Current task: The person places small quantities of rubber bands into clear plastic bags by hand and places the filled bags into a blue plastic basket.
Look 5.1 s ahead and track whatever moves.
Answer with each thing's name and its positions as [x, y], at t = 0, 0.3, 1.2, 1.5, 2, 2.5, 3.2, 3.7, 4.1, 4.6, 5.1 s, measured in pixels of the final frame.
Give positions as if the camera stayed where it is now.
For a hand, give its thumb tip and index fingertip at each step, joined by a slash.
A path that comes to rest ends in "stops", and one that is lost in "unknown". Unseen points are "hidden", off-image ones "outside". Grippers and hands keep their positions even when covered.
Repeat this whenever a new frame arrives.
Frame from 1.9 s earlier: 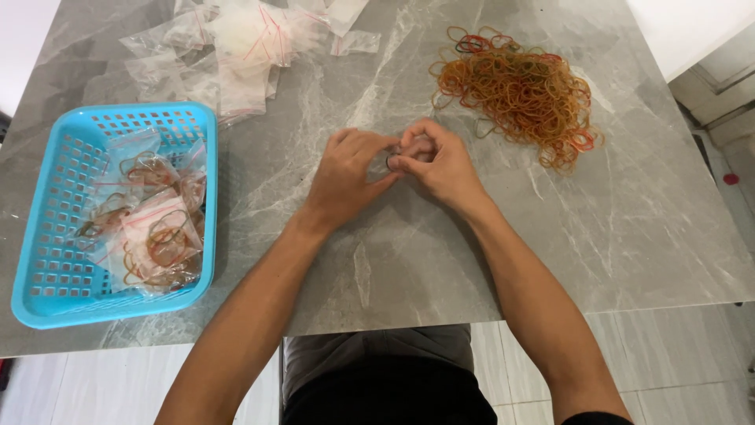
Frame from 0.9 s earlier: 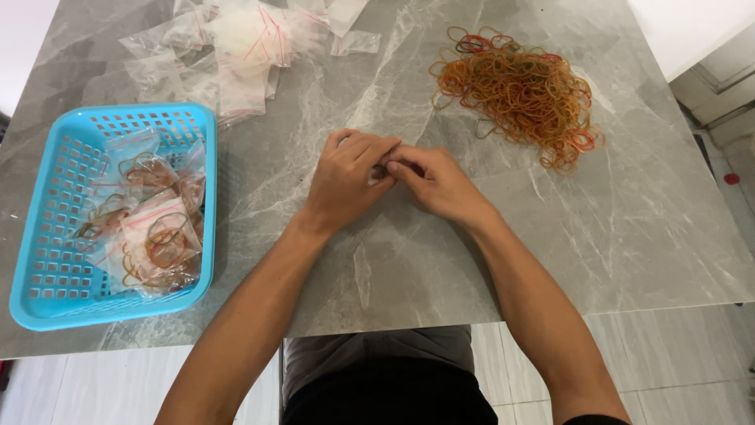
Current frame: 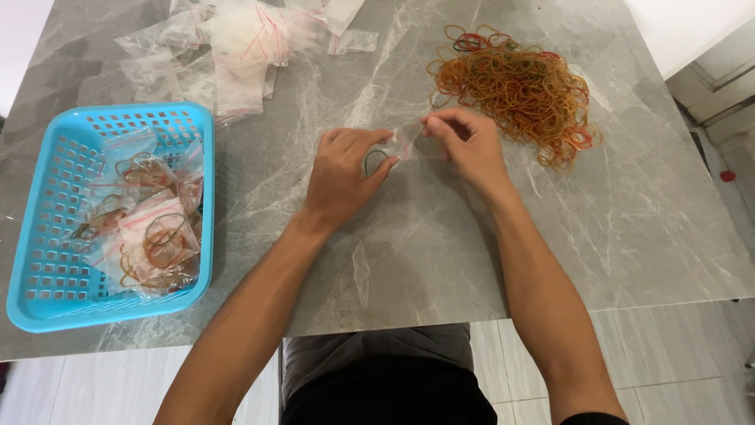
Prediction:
small clear zip bag: [389, 153] [387, 155] [386, 155] [387, 155] [391, 157] [387, 163] [386, 169] [384, 166] [383, 165] [383, 160] [382, 159]
olive green rubber band: hidden hidden hidden [459, 128] [423, 125] [397, 153] [390, 166] [387, 164] [388, 161] hidden hidden
left hand: [391, 159]/[391, 133] [392, 158]/[389, 130] [393, 157]/[390, 133] [393, 157]/[390, 133] [396, 162]/[396, 135] [397, 169]/[403, 141] [398, 173]/[406, 146] [396, 172]/[404, 141] [391, 172]/[404, 140] [392, 165]/[398, 136] [392, 164]/[396, 137]
right hand: [430, 121]/[424, 118] [467, 130]/[480, 115] [484, 130]/[492, 131] [464, 124]/[460, 121] [419, 126]/[423, 130] [399, 162]/[394, 162] [402, 162]/[386, 172] [396, 165]/[394, 170] [397, 164]/[387, 165] [400, 160]/[391, 153] [395, 156]/[382, 147]

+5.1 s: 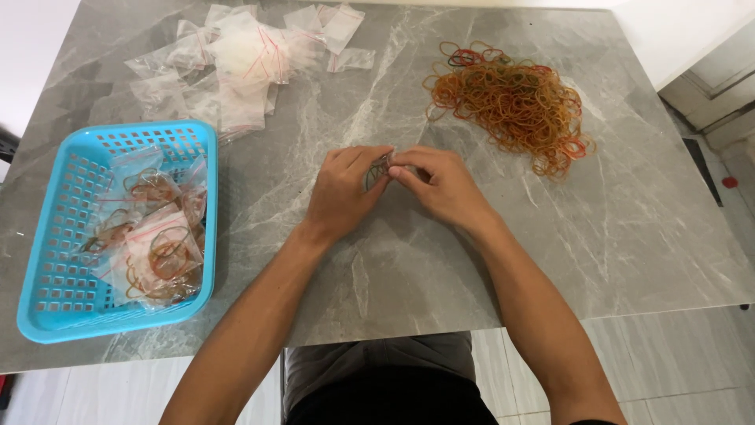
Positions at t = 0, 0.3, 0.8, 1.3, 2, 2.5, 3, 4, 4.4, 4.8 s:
small clear zip bag: [379, 171] [381, 171] [382, 169] [382, 168] [383, 167] [381, 167] [382, 173] [385, 174] [379, 171] [392, 180]
thin brownish rubber band: hidden hidden hidden [461, 121] [424, 141] [403, 157] [390, 167] [387, 172] hidden hidden
left hand: [389, 176]/[392, 150] [389, 171]/[389, 146] [388, 170]/[387, 147] [387, 169]/[387, 148] [389, 169]/[387, 147] [387, 168]/[385, 145] [391, 181]/[397, 152] [395, 180]/[398, 159] [392, 176]/[393, 151] [401, 188]/[406, 163]
right hand: [392, 169]/[379, 160] [423, 129]/[421, 128] [475, 133]/[478, 134] [468, 115]/[470, 107] [426, 131]/[428, 129] [408, 152]/[405, 155] [399, 174]/[387, 170] [380, 186]/[397, 202] [393, 165]/[391, 161] [407, 175]/[402, 166]

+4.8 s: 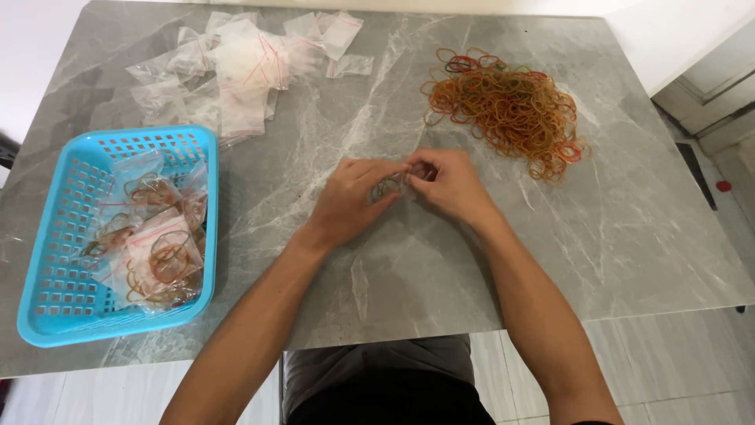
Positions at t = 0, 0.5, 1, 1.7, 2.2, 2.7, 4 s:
small clear zip bag: [390, 184] [400, 178] [406, 174] [389, 184] [390, 182] [384, 179] [381, 173]
left hand: [399, 193]/[404, 168] [398, 205]/[395, 151] [395, 174]/[394, 166] [410, 200]/[402, 151] [413, 203]/[406, 154] [406, 189]/[399, 154] [399, 178]/[384, 145]
right hand: [405, 180]/[401, 170] [412, 165]/[410, 155] [423, 150]/[421, 140] [401, 168]/[400, 155] [401, 168]/[406, 145] [441, 133]/[443, 125] [455, 132]/[462, 133]

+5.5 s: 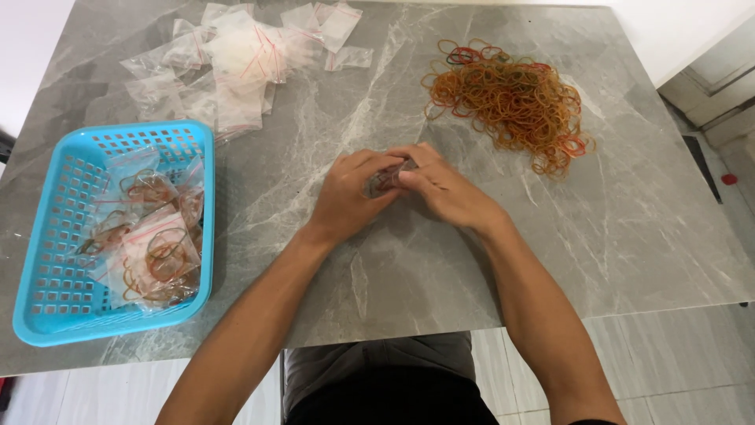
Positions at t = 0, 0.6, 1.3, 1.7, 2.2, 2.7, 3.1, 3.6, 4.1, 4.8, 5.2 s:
small clear zip bag: [387, 177] [382, 175] [369, 161] [373, 161] [371, 162] [372, 162] [374, 162] [375, 169] [377, 169] [387, 175] [395, 169]
reddish orange rubber band: hidden hidden hidden hidden hidden [508, 117] [479, 124] [396, 161] [385, 167] hidden hidden
left hand: [400, 190]/[402, 160] [400, 183]/[398, 153] [392, 163]/[379, 140] [396, 170]/[380, 137] [394, 169]/[381, 139] [394, 170]/[382, 141] [396, 171]/[384, 141] [401, 177]/[393, 144] [403, 182]/[393, 142] [390, 160]/[392, 151] [396, 168]/[392, 148]
right hand: [398, 169]/[389, 193] [393, 176]/[393, 181] [426, 142]/[421, 142] [508, 126]/[508, 120] [511, 126]/[514, 124] [516, 107]/[523, 104] [485, 110]/[483, 121] [399, 162]/[397, 158] [395, 163]/[394, 165] [401, 164]/[404, 159] [405, 163]/[397, 154]

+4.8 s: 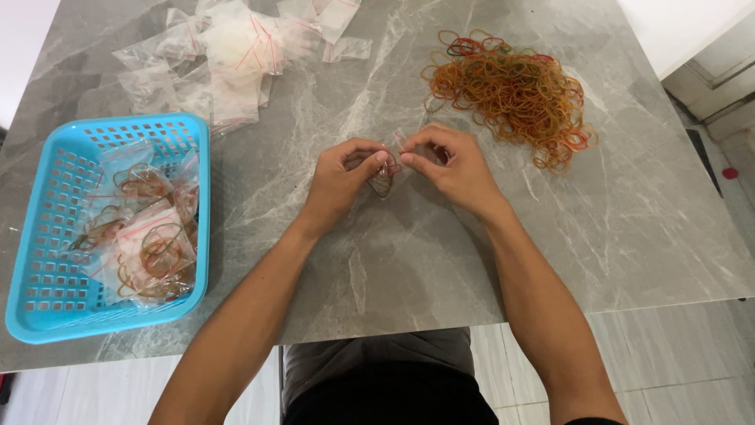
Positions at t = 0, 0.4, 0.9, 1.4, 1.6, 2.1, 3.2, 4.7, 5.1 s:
red rubber band: hidden hidden hidden hidden hidden [497, 110] [404, 157] [393, 162] [390, 164]
left hand: [389, 154]/[391, 144] [395, 161]/[391, 141] [398, 173]/[391, 133] [390, 162]/[381, 133] [388, 164]/[382, 135] [389, 167]/[386, 141] [396, 172]/[395, 144] [404, 173]/[395, 135] [394, 155]/[395, 145]
right hand: [400, 158]/[404, 152] [405, 156]/[396, 147] [402, 154]/[390, 148] [492, 119]/[490, 112] [519, 126]/[521, 119] [497, 107]/[496, 109] [405, 154]/[405, 147] [403, 159]/[395, 157] [406, 152]/[405, 150]

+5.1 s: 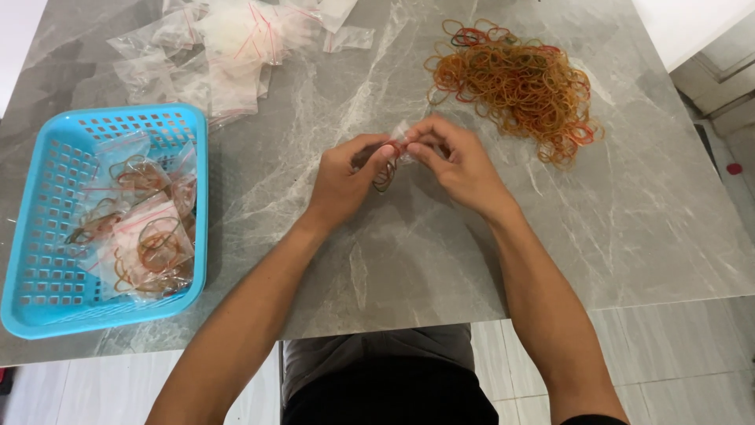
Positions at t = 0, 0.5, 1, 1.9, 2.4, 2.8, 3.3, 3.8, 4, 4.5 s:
small clear zip bag: [390, 159] [391, 160] [391, 163] [372, 151] [376, 152] [377, 152] [379, 154] [383, 156] [386, 156] [392, 157]
red rubber band: [392, 157] [390, 167] [389, 175] hidden hidden hidden hidden hidden hidden hidden
orange rubber band: hidden hidden hidden hidden hidden hidden [558, 101] [521, 109] [494, 112] [445, 120]
left hand: [396, 148]/[397, 138] [390, 147]/[395, 137] [385, 144]/[395, 140] [390, 152]/[382, 126] [389, 150]/[386, 133] [391, 153]/[387, 134] [391, 153]/[387, 136] [387, 143]/[383, 132] [388, 141]/[386, 128] [402, 161]/[390, 128]
right hand: [408, 146]/[407, 143] [406, 150]/[403, 144] [406, 150]/[406, 146] [433, 122]/[425, 111] [537, 126]/[540, 123] [535, 126]/[539, 128] [558, 100]/[562, 102] [524, 97]/[524, 95] [494, 105]/[500, 101] [446, 123]/[452, 116]

